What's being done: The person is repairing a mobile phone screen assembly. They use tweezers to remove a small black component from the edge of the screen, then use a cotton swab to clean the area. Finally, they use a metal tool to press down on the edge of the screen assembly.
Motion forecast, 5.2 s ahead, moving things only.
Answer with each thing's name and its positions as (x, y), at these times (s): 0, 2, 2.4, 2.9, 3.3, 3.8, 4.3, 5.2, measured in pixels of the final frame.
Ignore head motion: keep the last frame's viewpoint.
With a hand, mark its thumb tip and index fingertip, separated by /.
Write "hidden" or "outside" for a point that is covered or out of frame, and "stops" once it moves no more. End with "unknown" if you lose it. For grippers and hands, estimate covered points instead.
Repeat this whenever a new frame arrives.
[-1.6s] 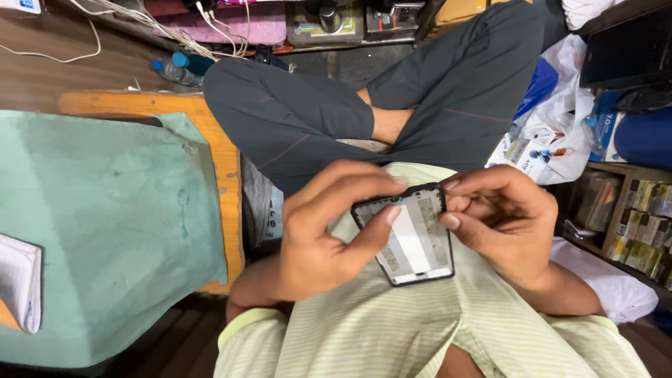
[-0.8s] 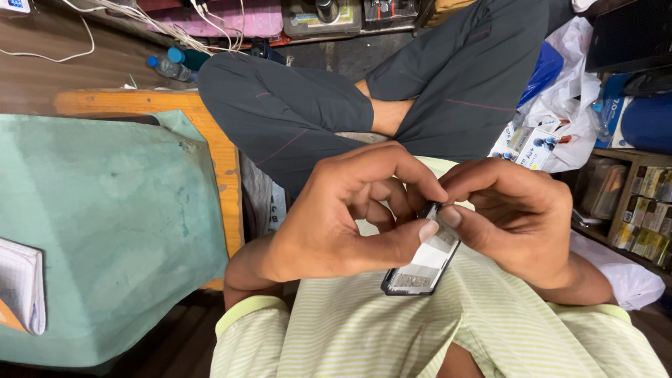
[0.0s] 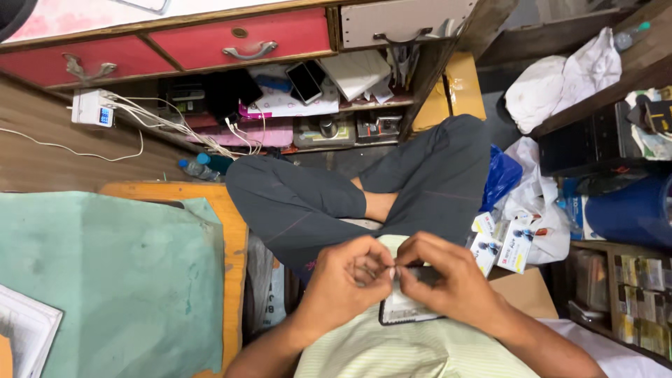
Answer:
black phone screen frame: (407, 297) (342, 273) (353, 269) stops
black metal tweezers: hidden hidden (430, 267) (428, 274) (426, 273) (429, 276) (429, 276) (432, 281)
left hand: (392, 276)/(389, 265) (333, 247)/(333, 234) (343, 249)/(343, 234) (344, 250)/(348, 233) (346, 252)/(350, 235) (346, 252)/(350, 235) (349, 250)/(351, 234) (349, 253)/(346, 240)
right hand: (403, 277)/(403, 264) (425, 109)/(440, 103) (388, 259)/(398, 243) (384, 267)/(393, 247) (381, 264)/(394, 247) (386, 264)/(397, 249) (387, 265)/(396, 251) (390, 273)/(396, 257)

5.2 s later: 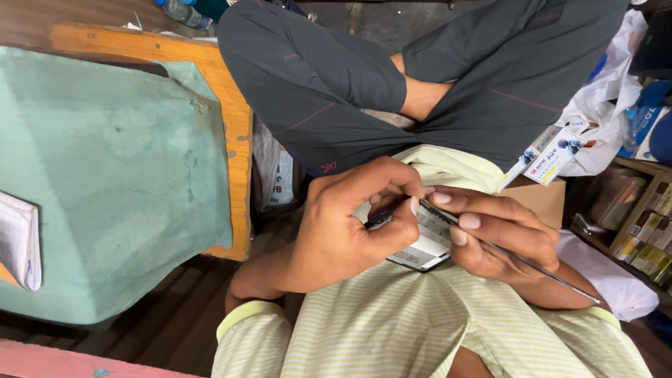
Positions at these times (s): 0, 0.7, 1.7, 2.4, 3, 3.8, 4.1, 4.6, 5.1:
black metal tweezers: (514, 255) (518, 258) (518, 260) (512, 265) (515, 265) (510, 268) (520, 266) (516, 269) (514, 272)

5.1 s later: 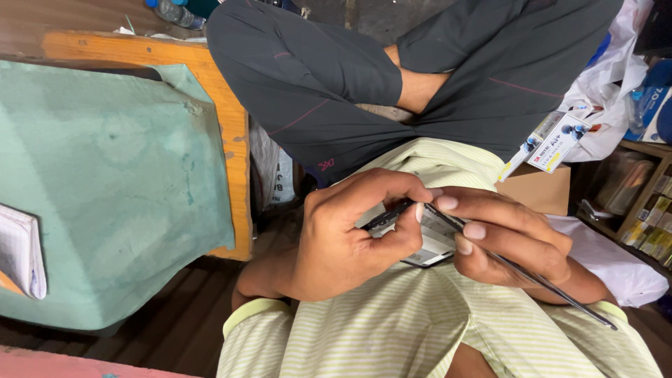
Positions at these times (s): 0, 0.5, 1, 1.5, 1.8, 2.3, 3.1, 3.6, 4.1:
black phone screen frame: (418, 233) (418, 234) (418, 234) (415, 235) (416, 236) (416, 234) (416, 234) (423, 234) (431, 238)
black metal tweezers: (522, 271) (520, 275) (518, 276) (516, 278) (514, 278) (517, 276) (522, 270) (529, 227) (544, 220)
left hand: (420, 209)/(419, 190) (418, 211)/(420, 191) (419, 211)/(420, 190) (416, 213)/(418, 190) (414, 212)/(415, 193) (416, 213)/(417, 195) (417, 213)/(418, 192) (416, 212)/(425, 190) (426, 222)/(429, 205)
right hand: (460, 232)/(481, 220) (460, 232)/(479, 223) (457, 234)/(478, 225) (454, 231)/(474, 225) (452, 234)/(476, 226) (453, 227)/(474, 222) (461, 235)/(486, 220) (492, 224)/(503, 202) (494, 229)/(501, 212)

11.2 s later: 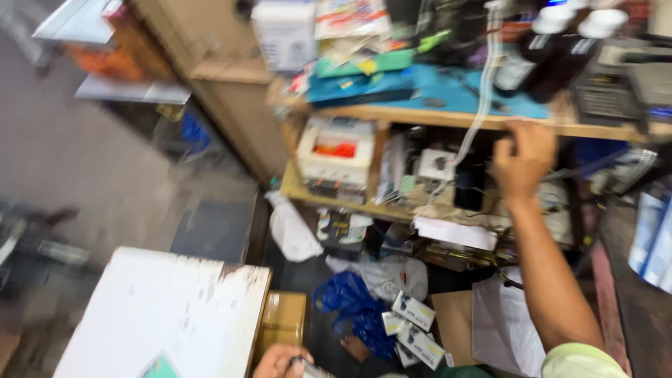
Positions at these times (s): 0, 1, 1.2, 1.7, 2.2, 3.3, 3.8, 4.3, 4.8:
black phone screen frame: (312, 371) outside outside outside outside outside outside outside outside
left hand: (308, 340)/(305, 325) outside outside outside outside outside outside outside outside
right hand: (510, 131)/(508, 121) (281, 273)/(274, 271) outside outside outside outside outside outside outside

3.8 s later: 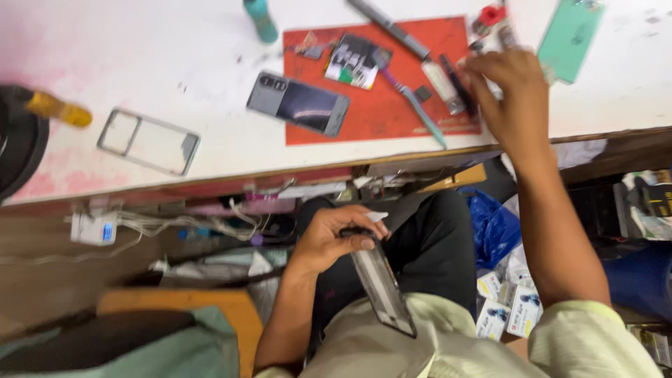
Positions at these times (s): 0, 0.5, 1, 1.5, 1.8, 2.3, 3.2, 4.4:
black phone screen frame: (379, 282) (399, 305) (414, 327) (420, 330) (424, 329) (430, 327) stops
small silvery blade piece: (376, 216) (393, 236) (443, 244) (474, 299) (464, 299) (475, 295) (479, 298) (479, 307)
left hand: (372, 245)/(374, 235) (386, 267)/(390, 256) (408, 289)/(414, 278) (423, 296)/(429, 283) (434, 299)/(434, 285) (440, 292)/(446, 288) (445, 291)/(442, 279) (443, 290)/(441, 280)
right hand: (471, 75)/(466, 66) (401, 242)/(390, 229) (447, 246)/(445, 235) (475, 297)/(483, 282) (478, 298)/(481, 286) (486, 290)/(496, 284) (479, 294)/(504, 291) (474, 303)/(497, 298)

